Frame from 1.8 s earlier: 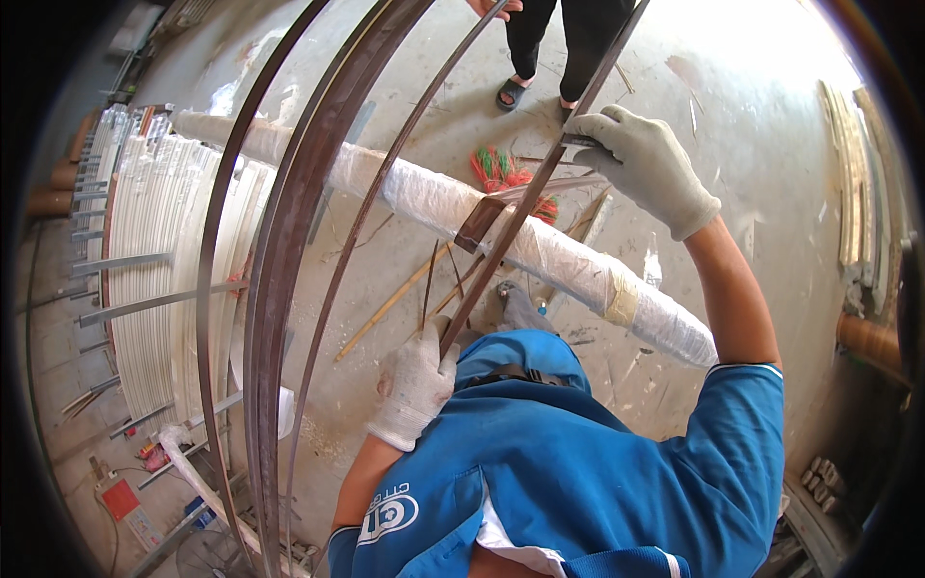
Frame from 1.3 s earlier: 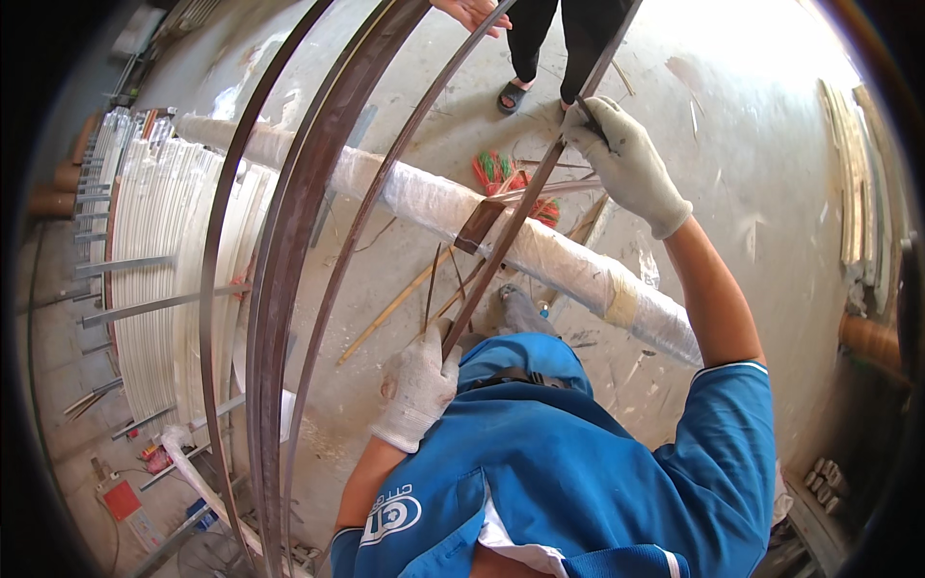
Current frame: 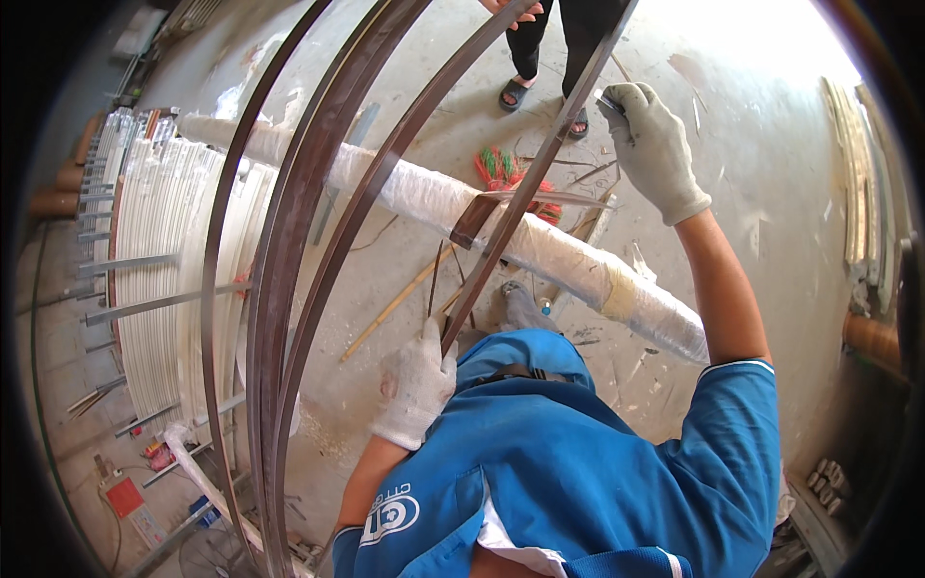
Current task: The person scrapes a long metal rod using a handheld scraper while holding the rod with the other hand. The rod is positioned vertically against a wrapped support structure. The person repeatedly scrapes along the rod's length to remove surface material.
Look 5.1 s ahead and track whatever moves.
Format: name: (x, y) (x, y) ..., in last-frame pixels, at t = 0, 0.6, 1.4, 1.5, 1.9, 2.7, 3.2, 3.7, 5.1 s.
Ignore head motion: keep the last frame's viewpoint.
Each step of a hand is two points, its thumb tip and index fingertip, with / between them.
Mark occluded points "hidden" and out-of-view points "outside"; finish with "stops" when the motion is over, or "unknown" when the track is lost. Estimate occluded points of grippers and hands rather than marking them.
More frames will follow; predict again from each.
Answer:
long brown metal rod: (530, 182) (528, 183) (532, 182) (532, 181) (529, 182) (504, 222) (538, 150) (553, 141) (544, 157)
black handheld scraper blade: (613, 110) (539, 150) (604, 126) (615, 127) (590, 126) (645, 155) (633, 147) (623, 163) (585, 138)
left hand: (454, 342)/(439, 323) (454, 344)/(440, 320) (454, 344)/(442, 323) (454, 343)/(441, 323) (455, 339)/(439, 317) (435, 362)/(424, 309) (475, 313)/(459, 283) (471, 319)/(455, 292) (469, 325)/(451, 314)
right hand: (600, 114)/(600, 103) (577, 143)/(569, 128) (591, 129)/(592, 117) (594, 125)/(598, 117) (572, 118)/(578, 114) (626, 152)/(635, 148) (624, 154)/(620, 148) (615, 164)/(603, 165) (552, 143)/(551, 146)

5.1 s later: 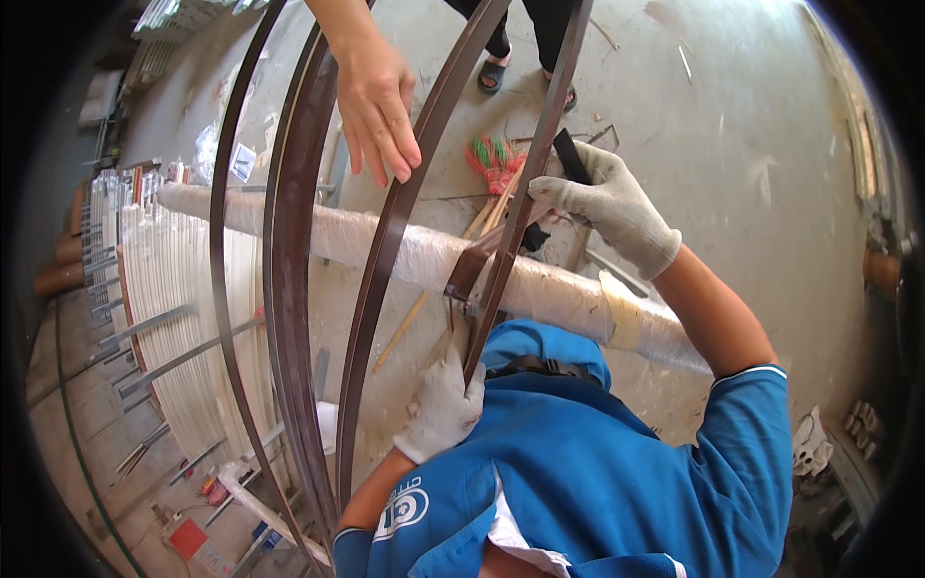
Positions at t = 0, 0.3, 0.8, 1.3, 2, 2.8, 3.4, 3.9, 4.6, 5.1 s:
long brown metal rod: (532, 173) (526, 206) (522, 211) (522, 199) (529, 182) (526, 193) (533, 174) (532, 174) (532, 178) (539, 168)
black handheld scraper blade: (572, 162) (588, 223) (547, 216) (545, 215) (541, 223) (561, 189) (549, 222) (552, 234) (510, 102) (480, 122)
left hand: (482, 368)/(464, 355) (484, 363)/(466, 324) (484, 364)/(467, 326) (485, 365)/(467, 327) (485, 370)/(467, 343) (485, 364)/(469, 339) (483, 362)/(468, 322) stops
right hand: (535, 178)/(536, 175) (545, 228)/(545, 199) (515, 240)/(510, 214) (514, 244)/(510, 226) (509, 237)/(503, 223) (538, 196)/(522, 183) (523, 239)/(525, 233) (531, 236)/(533, 234) (528, 109)/(495, 64) (515, 61)/(469, 26)

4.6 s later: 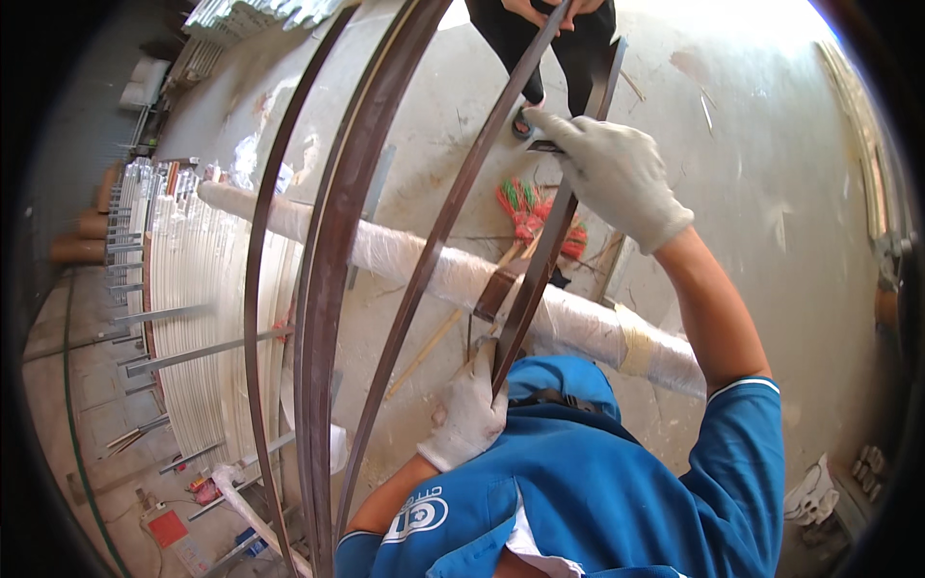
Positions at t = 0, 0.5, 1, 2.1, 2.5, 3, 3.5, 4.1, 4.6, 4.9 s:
long brown metal rod: (561, 217) (567, 209) (564, 234) (564, 215) (557, 235) (557, 233) (552, 236) (546, 238) (546, 246) (546, 246)
black handheld scraper blade: (546, 146) (519, 162) (495, 177) (617, 212) (602, 240) (583, 274) (588, 273) (568, 271) (607, 259) (575, 278)
left hand: (503, 378)/(493, 341) (506, 387)/(491, 340) (509, 388)/(493, 344) (527, 367)/(501, 332) (526, 365)/(504, 342) (524, 363)/(501, 327) (525, 360)/(500, 320) (519, 355)/(502, 325) (516, 357)/(502, 322) (520, 358)/(507, 330)
right hand: (561, 153)/(536, 111) (551, 109)/(514, 73) (536, 163)/(488, 132) (609, 220)/(598, 208) (583, 251)/(577, 244) (563, 266)/(567, 266) (562, 279)/(563, 262) (569, 277)/(561, 258) (572, 256)/(571, 235) (560, 267)/(553, 247)

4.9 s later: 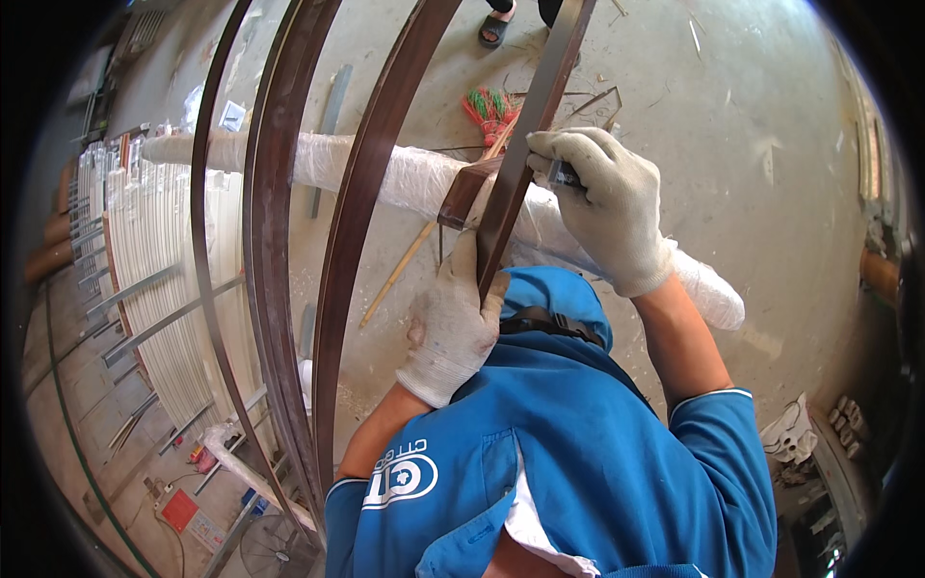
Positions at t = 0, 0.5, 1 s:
black handheld scraper blade: (564, 175) (583, 182) (560, 195)
right hand: (544, 163)/(536, 137) (569, 166)/(556, 165) (537, 190)/(528, 193)

